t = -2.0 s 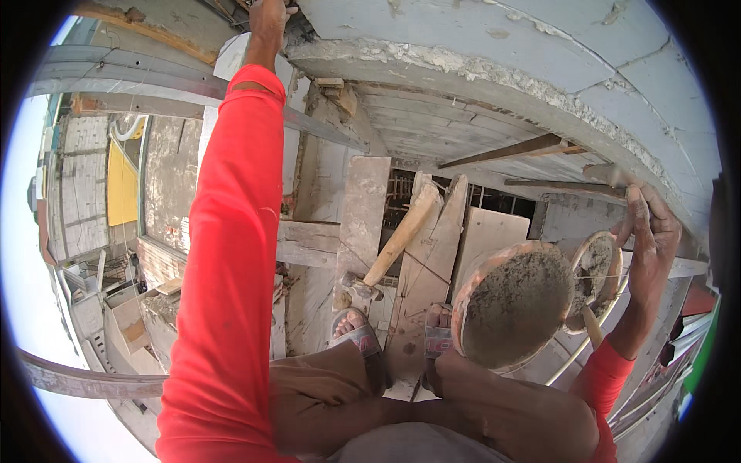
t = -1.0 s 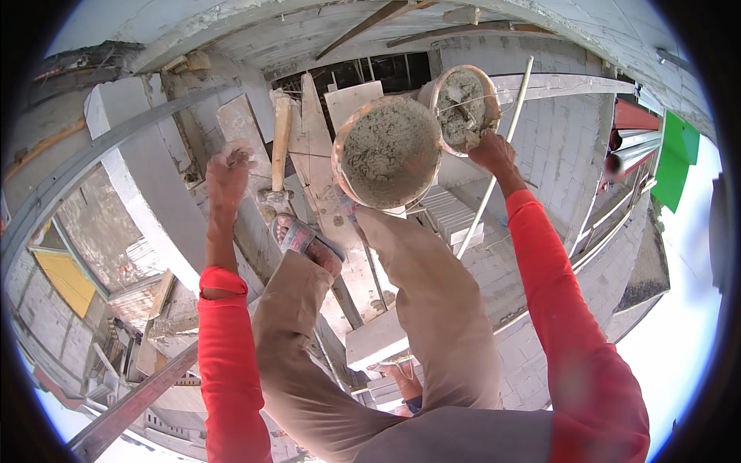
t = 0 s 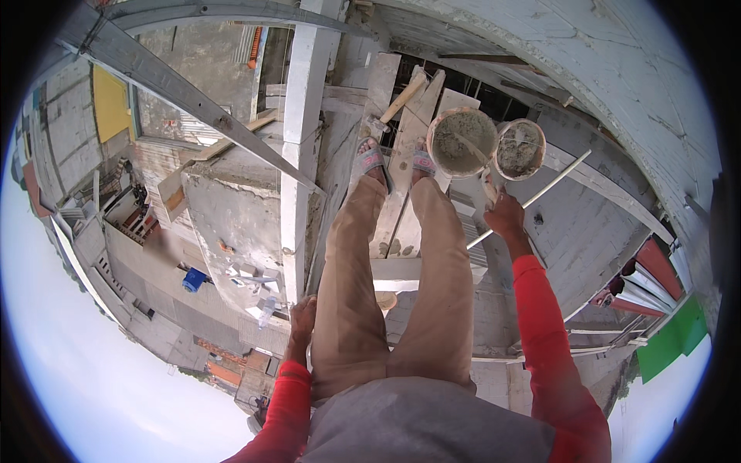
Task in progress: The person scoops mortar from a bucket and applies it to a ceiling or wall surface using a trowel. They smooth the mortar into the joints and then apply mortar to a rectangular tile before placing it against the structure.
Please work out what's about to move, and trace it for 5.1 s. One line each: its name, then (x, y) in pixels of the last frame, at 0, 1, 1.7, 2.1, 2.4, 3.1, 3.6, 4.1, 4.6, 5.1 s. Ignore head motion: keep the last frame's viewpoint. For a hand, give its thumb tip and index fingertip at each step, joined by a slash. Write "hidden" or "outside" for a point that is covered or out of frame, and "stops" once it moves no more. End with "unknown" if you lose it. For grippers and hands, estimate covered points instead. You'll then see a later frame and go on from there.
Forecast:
wooden-handled mortar trowel: (480, 164) (409, 203) (417, 186) (403, 158) (408, 160) (357, 258) (328, 263) (341, 266) (345, 271) (337, 274)
left hand: (317, 298)/(321, 294) (338, 300)/(342, 294) (364, 304)/(371, 299) (379, 314)/(385, 306) (395, 322)/(405, 314) (382, 298)/(395, 299) (372, 295)/(387, 295) (376, 302)/(392, 297) (382, 303)/(398, 303) (383, 303)/(403, 306)
right hand: (489, 208)/(499, 190) (456, 222)/(456, 197) (471, 209)/(478, 202) (459, 176)/(467, 168) (460, 175)/(467, 166) (395, 263)/(401, 255) (343, 268)/(341, 251) (361, 272)/(357, 252) (370, 277)/(367, 256) (367, 282)/(363, 267)

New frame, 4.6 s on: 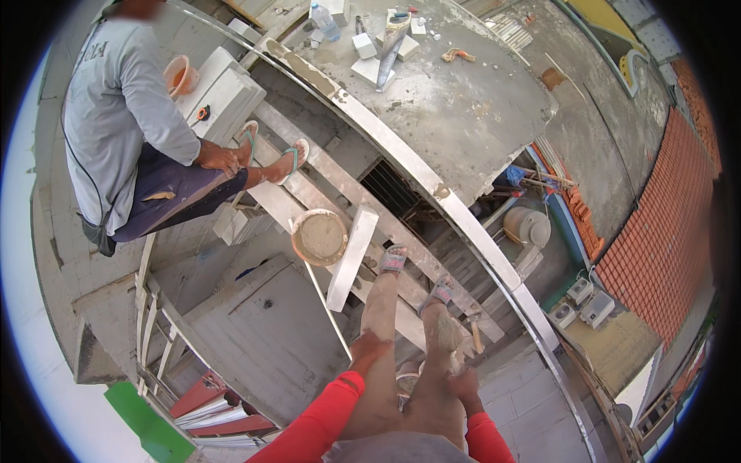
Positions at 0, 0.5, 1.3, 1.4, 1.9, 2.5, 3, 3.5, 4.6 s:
wooden-handled mortar trowel: (453, 345) (454, 338) (458, 342) (460, 345) (461, 346) (457, 347) (400, 254) (334, 193) (345, 192)
orange bucket of smooth mortar: (320, 236) (320, 236) (320, 236) (320, 236) (321, 229) (332, 194) stops
left hand: (391, 344)/(365, 334) (393, 347)/(360, 337) (328, 287)/(315, 290) (313, 263)/(297, 268) (299, 224)/(303, 230) (320, 182)/(315, 190) (371, 302)/(362, 294) (385, 323)/(376, 314) (351, 287)/(328, 277)
right hand: (447, 372)/(457, 367) (447, 372)/(455, 368) (451, 381)/(461, 372) (452, 382)/(461, 374) (453, 377)/(457, 379) (449, 376)/(454, 376) (409, 289)/(418, 274) (339, 206)/(343, 202) (356, 201)/(369, 206)

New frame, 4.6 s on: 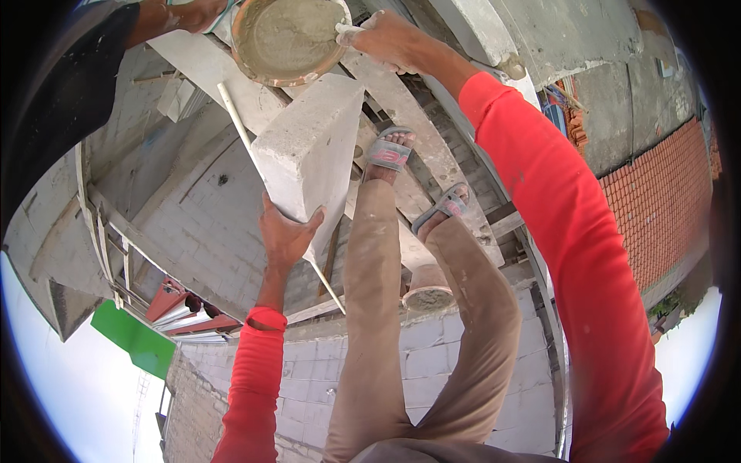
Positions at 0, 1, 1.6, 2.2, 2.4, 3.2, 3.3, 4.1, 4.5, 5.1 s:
wooden-handled mortar trowel: (321, 24) (296, 79) (283, 108) (298, 62) (313, 32) (326, 33) (366, 40) (589, 170) (569, 110) (310, 40)
white rectangular concrete block: (308, 160) (285, 189) (322, 151) (310, 139) (305, 159) (348, 229) (371, 227) (505, 252) (472, 251) (372, 251)
left hand: (321, 211)/(279, 189) (242, 259)/(251, 241) (287, 225)/(301, 205) (291, 231)/(304, 209) (278, 245)/(291, 223) (278, 277)/(287, 250) (281, 272)/(291, 235) (422, 220)/(454, 190) (375, 241)/(406, 202) (276, 278)/(292, 245)
right hand: (343, 43)/(370, 56) (342, 129)/(364, 113) (378, 254)/(378, 196) (385, 138)/(374, 93) (386, 97)/(382, 71) (386, 47)/(405, 47) (452, 72)/(473, 69) (612, 275)/(627, 233) (603, 225)/(611, 174) (347, 40)/(351, 31)

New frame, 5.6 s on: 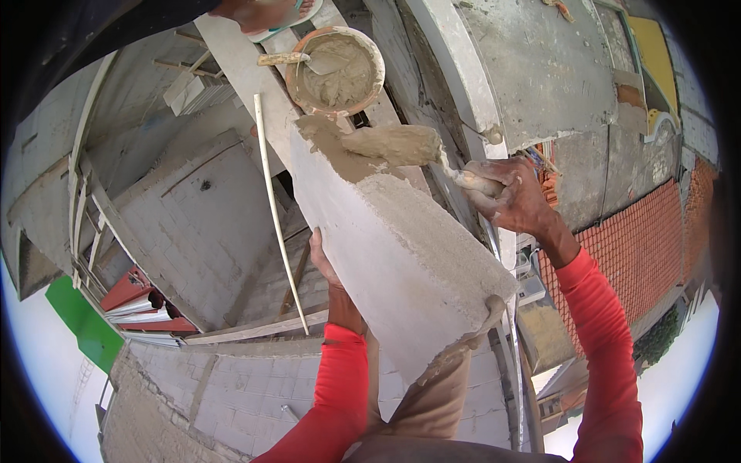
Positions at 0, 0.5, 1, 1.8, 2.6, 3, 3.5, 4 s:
wooden-handled mortar trowel: (415, 149) (554, 322) (370, 88) (357, 116) (477, 342) (498, 294) (350, 87) (379, 75)
white rectangular concrete block: (396, 249) (402, 259) (363, 263) (379, 261) (387, 258) (383, 265) (339, 257) (381, 217)
left hand: (313, 231)/(338, 204) (343, 222)/(368, 197) (304, 245)/(325, 214) (315, 243)/(335, 215) (327, 239)/(349, 214) (325, 246)/(338, 216) (270, 266)/(286, 235) (309, 250)/(322, 227)
right hand: (480, 193)/(471, 166) (575, 335)/(587, 310) (415, 116)/(417, 106) (420, 141)/(414, 119) (545, 354)/(544, 328) (534, 326)/(539, 301) (397, 102)/(403, 89) (397, 329)/(413, 288)

